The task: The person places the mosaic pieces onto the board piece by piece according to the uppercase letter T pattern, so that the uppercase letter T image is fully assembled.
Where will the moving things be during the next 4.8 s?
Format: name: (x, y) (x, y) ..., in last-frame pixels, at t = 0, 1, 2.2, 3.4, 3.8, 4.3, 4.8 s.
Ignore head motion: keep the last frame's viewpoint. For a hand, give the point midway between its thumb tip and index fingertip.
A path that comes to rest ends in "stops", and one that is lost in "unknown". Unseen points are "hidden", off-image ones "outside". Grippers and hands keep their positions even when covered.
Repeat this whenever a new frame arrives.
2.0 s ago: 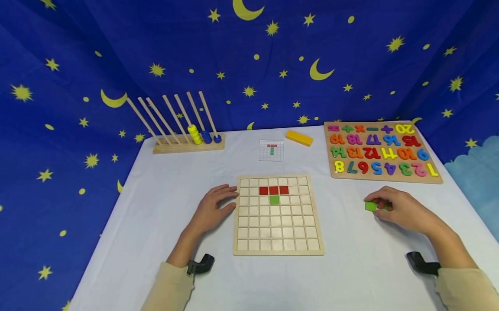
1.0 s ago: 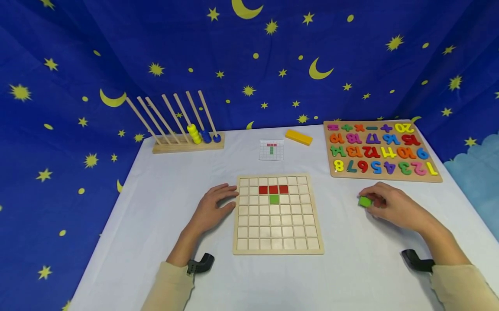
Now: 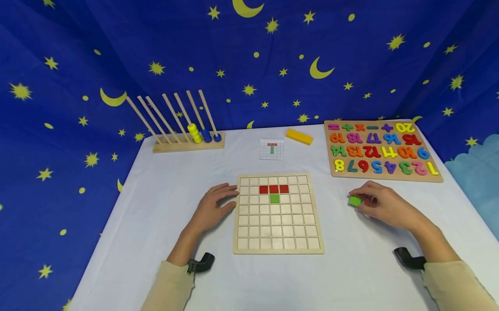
green square mosaic tile: (355, 201) (343, 203) (329, 204) (319, 205) (316, 204) (312, 204) (310, 205)
right hand: (351, 203) (340, 204) (325, 205) (316, 207) (314, 206) (310, 206) (307, 207)

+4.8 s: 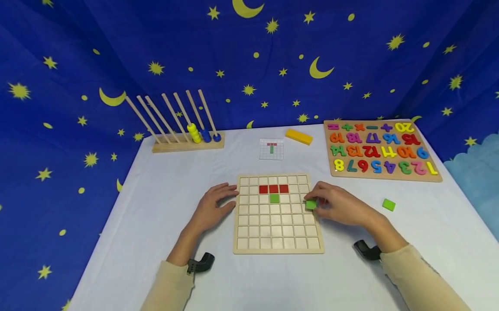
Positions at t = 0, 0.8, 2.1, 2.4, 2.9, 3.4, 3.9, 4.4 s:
green square mosaic tile: (310, 205) (299, 203) (284, 209) (282, 209) (281, 208) (278, 207) stops
right hand: (307, 207) (296, 206) (281, 211) (280, 211) (278, 210) (275, 210) stops

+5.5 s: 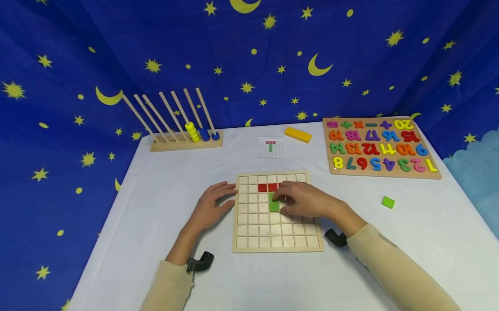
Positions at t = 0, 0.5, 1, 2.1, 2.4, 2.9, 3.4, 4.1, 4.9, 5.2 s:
right hand: (275, 208) (287, 207) (307, 208) (348, 202) (355, 201) (368, 200) (375, 202) (378, 201) (384, 202) (383, 204)

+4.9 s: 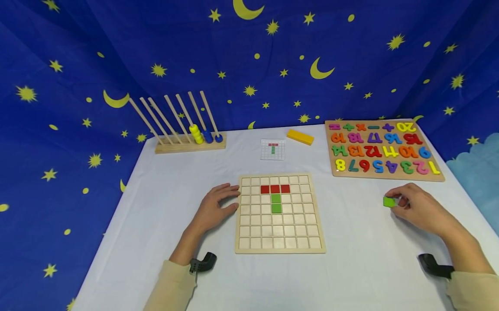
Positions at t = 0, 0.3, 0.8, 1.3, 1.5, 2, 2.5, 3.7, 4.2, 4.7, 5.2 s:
green square mosaic tile: (389, 202) (387, 203) (380, 204) (374, 204) (372, 204) (364, 204) (359, 204) (344, 204) (340, 206) (337, 207) (332, 207)
right hand: (386, 204) (385, 206) (378, 206) (372, 206) (370, 206) (363, 206) (357, 206) (344, 207) (339, 207) (335, 209) (331, 210)

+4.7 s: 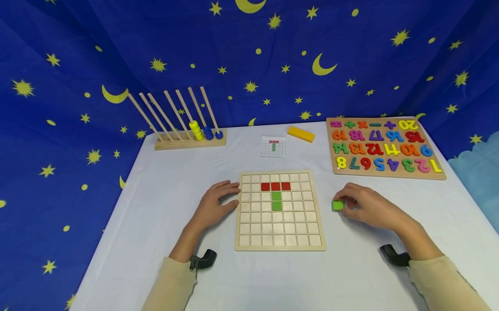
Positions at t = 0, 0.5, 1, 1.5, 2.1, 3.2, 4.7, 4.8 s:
green square mosaic tile: (338, 206) (333, 206) (329, 206) (325, 205) (318, 206) (309, 208) (297, 211) (295, 211)
right hand: (336, 208) (331, 208) (327, 209) (322, 207) (316, 208) (307, 210) (294, 213) (293, 213)

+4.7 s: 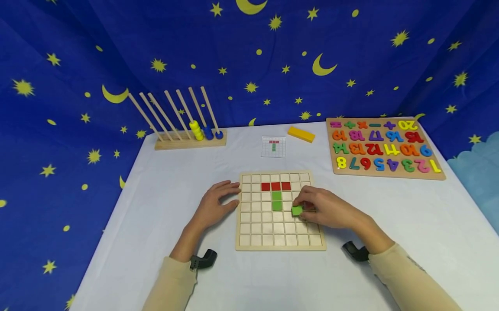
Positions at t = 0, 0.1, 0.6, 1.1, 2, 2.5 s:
green square mosaic tile: (297, 211) (295, 211) (293, 211) (287, 213) (280, 216) (277, 216)
right hand: (294, 213) (294, 213) (290, 214) (285, 214) (278, 218) (276, 218)

